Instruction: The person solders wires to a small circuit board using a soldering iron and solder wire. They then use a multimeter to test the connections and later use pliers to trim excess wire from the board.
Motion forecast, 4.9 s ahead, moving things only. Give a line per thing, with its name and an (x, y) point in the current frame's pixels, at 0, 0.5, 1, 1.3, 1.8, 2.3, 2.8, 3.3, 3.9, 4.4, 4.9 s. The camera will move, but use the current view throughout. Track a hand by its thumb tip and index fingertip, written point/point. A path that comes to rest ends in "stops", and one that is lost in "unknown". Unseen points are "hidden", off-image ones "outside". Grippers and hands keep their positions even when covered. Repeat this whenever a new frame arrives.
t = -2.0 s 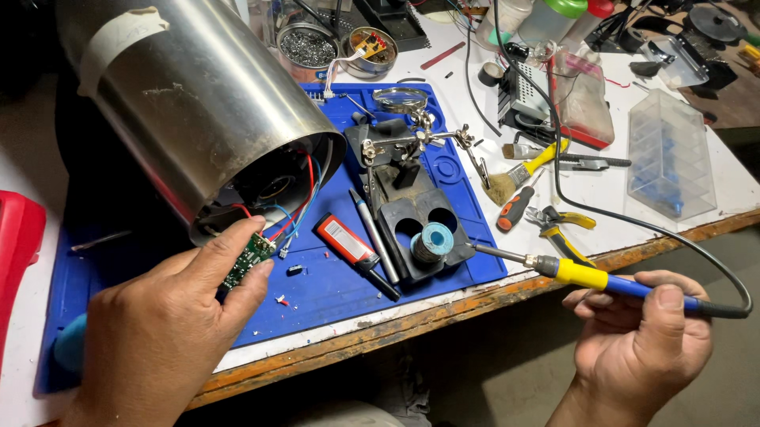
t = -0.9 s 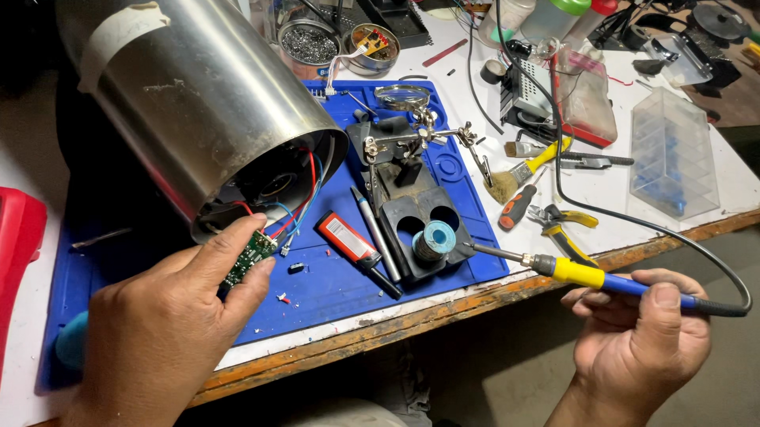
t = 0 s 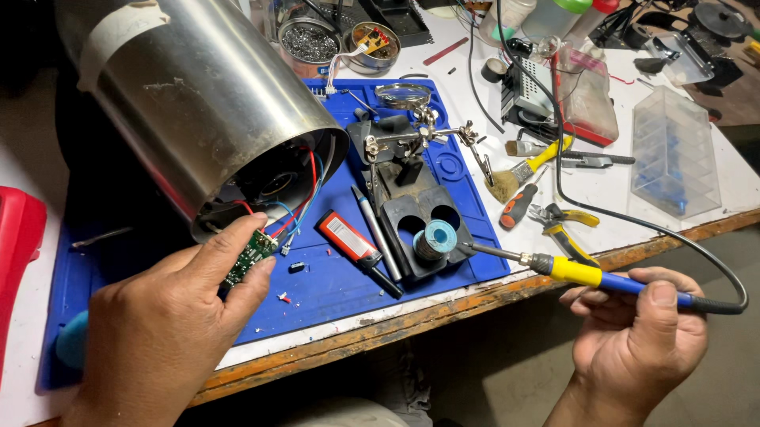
yellow and blue soldering iron: (589, 276) (587, 276) (583, 275) (582, 275) (582, 277) (504, 268) (411, 258) (404, 256) (399, 265) stops

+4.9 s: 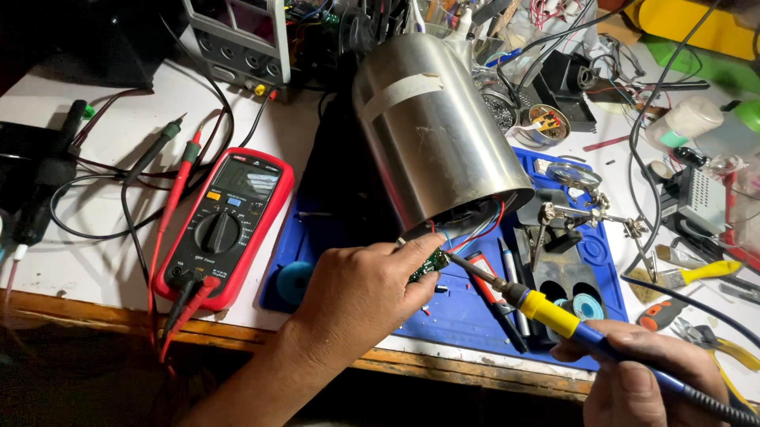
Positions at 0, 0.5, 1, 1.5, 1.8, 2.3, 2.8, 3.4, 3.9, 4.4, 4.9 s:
yellow and blue soldering iron: (562, 321) (560, 323) (561, 321) (568, 325) (566, 324) (644, 361) outside (725, 423) (725, 420) (721, 421) (711, 424)
right hand: (637, 366)/(623, 343) (631, 366)/(621, 344) (635, 363)/(623, 338) (641, 365)/(630, 343) (637, 366)/(627, 341) (747, 417)/(715, 390) outside outside outside outside outside

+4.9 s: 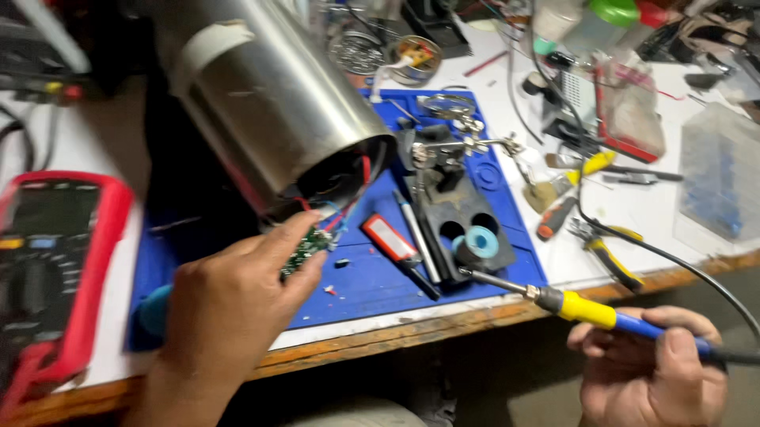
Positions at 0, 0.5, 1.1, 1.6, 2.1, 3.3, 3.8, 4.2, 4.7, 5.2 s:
yellow and blue soldering iron: (601, 316) (464, 268) (462, 268) (454, 280) (462, 279) (456, 278) (460, 278) (458, 278) (470, 277) (485, 280)
right hand: (668, 337)/(646, 325) (526, 293)/(515, 273) (521, 295)/(512, 273) (517, 315)/(503, 291) (527, 311)/(512, 292) (524, 312)/(508, 289) (528, 312)/(514, 291) (525, 309)/(510, 288) (537, 311)/(525, 288) (553, 313)/(540, 291)

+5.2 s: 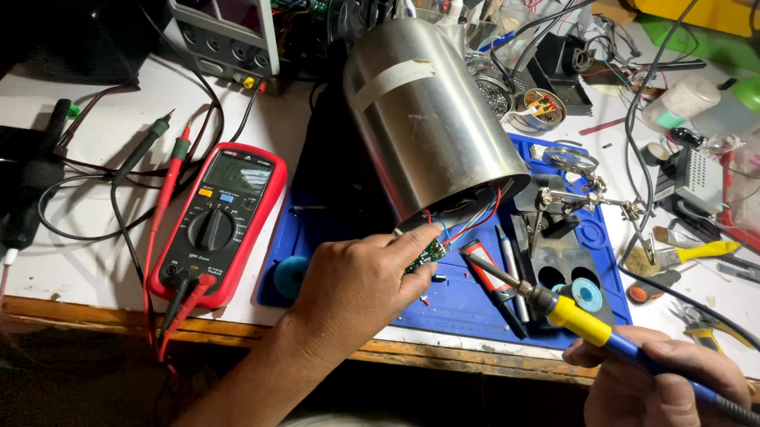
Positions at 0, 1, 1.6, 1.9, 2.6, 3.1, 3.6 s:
yellow and blue soldering iron: (595, 330) (568, 322) (579, 323) (581, 325) (582, 326) (598, 335) (615, 344)
right hand: (672, 380)/(656, 355) (644, 374)/(629, 344) (657, 375)/(641, 346) (659, 376)/(642, 348) (662, 379)/(642, 348) (675, 382)/(657, 358) (703, 413)/(671, 367)

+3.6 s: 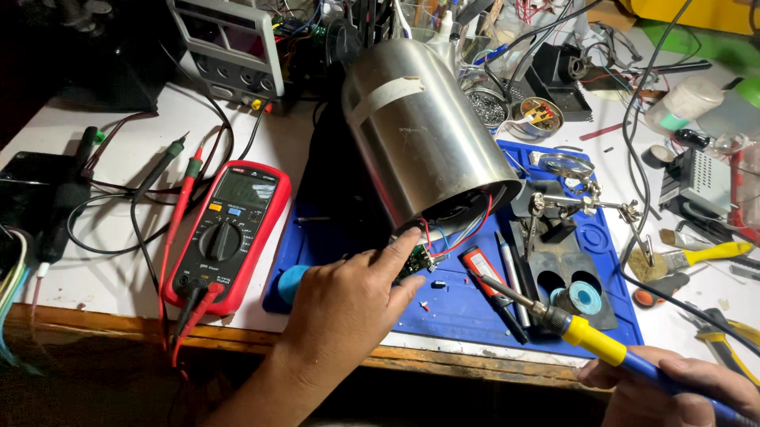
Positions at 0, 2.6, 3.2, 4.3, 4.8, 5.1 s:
yellow and blue soldering iron: (609, 349) hidden outside (502, 328) (535, 294) (675, 343)
teal spool of solder wire: (578, 299) (578, 299) (578, 299) (441, 408) (377, 367) (362, 291)
left hand: (423, 291)/(414, 240) (265, 113)/(295, 76) (571, 340)/(580, 299) outside/(447, 387) (408, 364)/(401, 358) (369, 280)/(365, 285)

